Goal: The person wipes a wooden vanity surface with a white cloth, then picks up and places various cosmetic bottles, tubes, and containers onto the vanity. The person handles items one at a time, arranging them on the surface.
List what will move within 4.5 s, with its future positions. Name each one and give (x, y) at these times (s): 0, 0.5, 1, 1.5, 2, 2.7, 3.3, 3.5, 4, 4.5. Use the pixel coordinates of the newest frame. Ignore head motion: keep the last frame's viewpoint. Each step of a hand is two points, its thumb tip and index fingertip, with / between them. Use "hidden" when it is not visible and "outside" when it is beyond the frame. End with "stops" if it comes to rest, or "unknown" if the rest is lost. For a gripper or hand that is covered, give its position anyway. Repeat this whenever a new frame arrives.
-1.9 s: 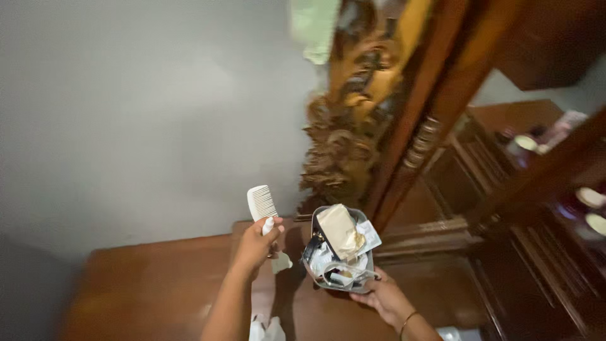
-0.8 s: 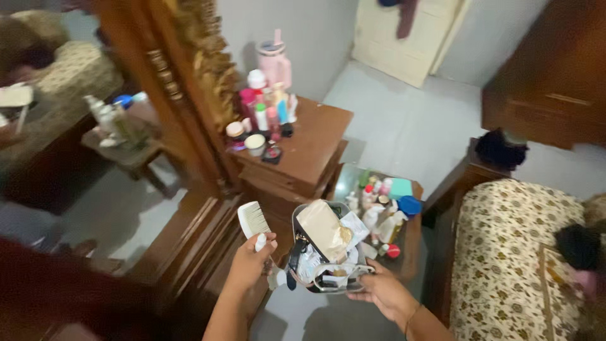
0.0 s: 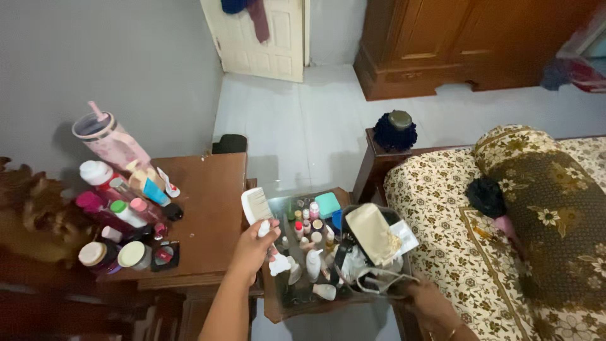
white comb: (259, 218) (263, 189) (263, 169) (271, 154) (274, 158) (275, 161) (275, 163) (275, 164) (275, 165) (274, 169)
small bottle with white cap: (263, 229) (268, 201) (270, 179) (277, 162) (281, 166) (281, 169) (281, 172) (281, 173) (281, 173) (279, 177)
grey basket of accessories: (375, 250) (348, 182) (316, 157) (309, 175) (305, 182) (303, 189) (300, 190) (300, 191) (300, 193) (291, 196)
left hand: (278, 232)/(279, 225) (280, 202)/(279, 197) (280, 176)/(279, 174) (285, 161)/(283, 160) (288, 165)/(286, 163) (289, 168)/(288, 167) (288, 170)/(287, 169) (288, 172)/(287, 170) (288, 171)/(287, 170) (287, 176)/(285, 174)
right hand: (400, 289)/(395, 275) (375, 206)/(367, 201) (343, 169)/(333, 162) (333, 174)/(327, 169) (322, 176)/(315, 173) (311, 179)/(305, 179) (307, 187)/(302, 185) (305, 187)/(301, 186) (304, 188)/(301, 189) (305, 180)/(297, 172)

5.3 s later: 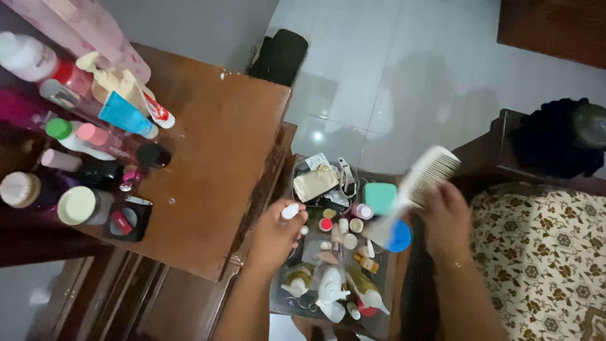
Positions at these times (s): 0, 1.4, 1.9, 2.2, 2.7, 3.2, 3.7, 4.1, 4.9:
white comb: (415, 187) (291, 242) (290, 272) (289, 271) (289, 283) (277, 285) (265, 275) (277, 275) (287, 254)
small bottle with white cap: (290, 212) (265, 246) (262, 272) (260, 289) (257, 319) (250, 334) (298, 263) (297, 265) hidden
left hand: (306, 214)/(304, 212) (278, 255)/(278, 241) (266, 287)/(269, 268) (271, 283)/(277, 276) (275, 331)/(267, 300) (269, 338)/(250, 312) (259, 313)/(247, 296) (274, 300)/(264, 286) (290, 268)/(277, 241)
right hand: (433, 190)/(428, 182) (288, 268)/(278, 244) (291, 278)/(286, 268) (297, 281)/(287, 272) (300, 291)/(293, 275) (280, 309)/(275, 291) (294, 280)/(301, 265) (301, 270)/(298, 265) (296, 252)/(296, 249)

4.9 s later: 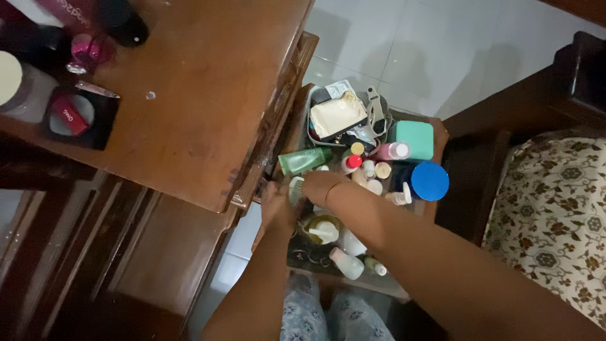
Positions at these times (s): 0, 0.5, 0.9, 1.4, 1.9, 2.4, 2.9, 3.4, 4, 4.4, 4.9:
white comb: (295, 192) (294, 178) (293, 181) (291, 205) (291, 205) (291, 205) hidden hidden hidden hidden hidden
left hand: (301, 205)/(287, 171) (308, 206)/(308, 179) (305, 204)/(312, 187) (277, 248)/(274, 244) outside/(284, 281) unknown
right hand: (311, 187)/(309, 184) (316, 198)/(315, 196) (317, 199)/(315, 197) (330, 192)/(328, 192) (343, 258)/(321, 227) unknown

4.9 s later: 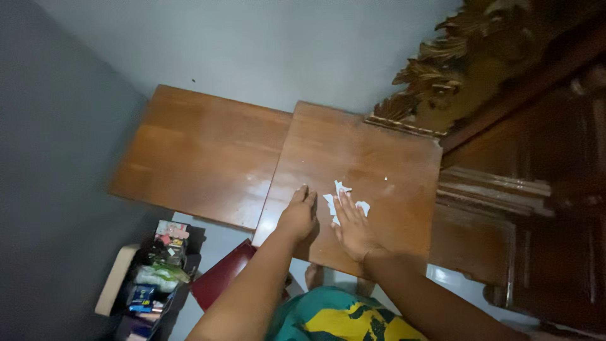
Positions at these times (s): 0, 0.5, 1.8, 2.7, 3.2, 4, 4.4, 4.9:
white cloth: (344, 203) (348, 184) (432, 156) (299, 126) (348, 150) (292, 162) (315, 153) (407, 181)
left hand: (312, 214)/(313, 191) (311, 210)/(314, 193) (307, 208)/(315, 184) (298, 149)/(303, 129) (335, 155)/(339, 141) (299, 173)/(294, 154) (321, 164)/(313, 145) (408, 195)/(414, 173)
right hand: (334, 225)/(337, 197) (338, 199)/(339, 176) (414, 148)/(432, 139) (288, 148)/(292, 125) (359, 159)/(358, 144) (363, 179)/(367, 161) (388, 186)/(395, 169) (441, 209)/(447, 192)

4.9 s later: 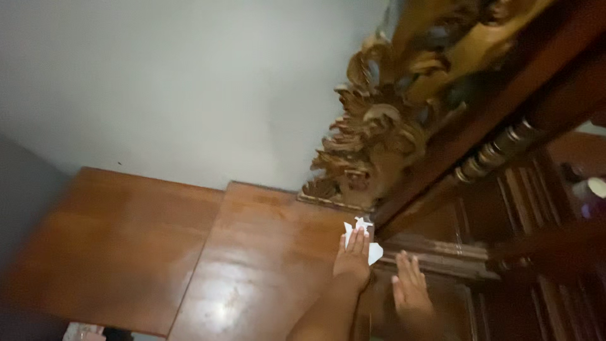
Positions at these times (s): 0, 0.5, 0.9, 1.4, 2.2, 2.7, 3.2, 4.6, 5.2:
white cloth: (361, 239) (292, 255) (220, 282) (343, 298) (232, 279) (283, 263) (336, 254) (355, 225) (250, 216)
left hand: (362, 259)/(365, 233) (303, 275)/(299, 251) (234, 303)/(225, 275) (344, 324)/(345, 294) (247, 312)/(245, 283) (302, 297)/(295, 263) (337, 291)/(343, 258) (227, 233)/(222, 208) (221, 232)/(221, 204)
right hand: (396, 277)/(400, 255) (305, 272)/(304, 245) (291, 282)/(290, 251) (322, 323)/(319, 293) (220, 316)/(218, 288) (282, 296)/(279, 267) (327, 276)/(333, 257) (335, 244)/(347, 236) (248, 232)/(245, 225)

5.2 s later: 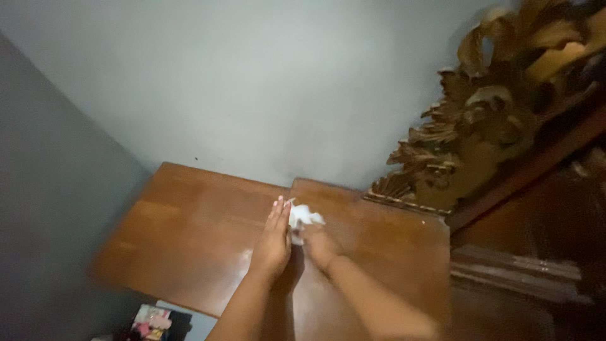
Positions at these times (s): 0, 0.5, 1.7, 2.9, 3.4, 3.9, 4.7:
white cloth: (304, 221) (355, 228) (283, 298) outside outside outside hidden
left hand: (286, 225)/(287, 200) (285, 240)/(286, 215) (300, 245)/(302, 220) (420, 335)/(426, 300) outside outside outside
right hand: (302, 235)/(298, 229) (356, 244)/(364, 229) (293, 313)/(287, 301) outside outside outside outside

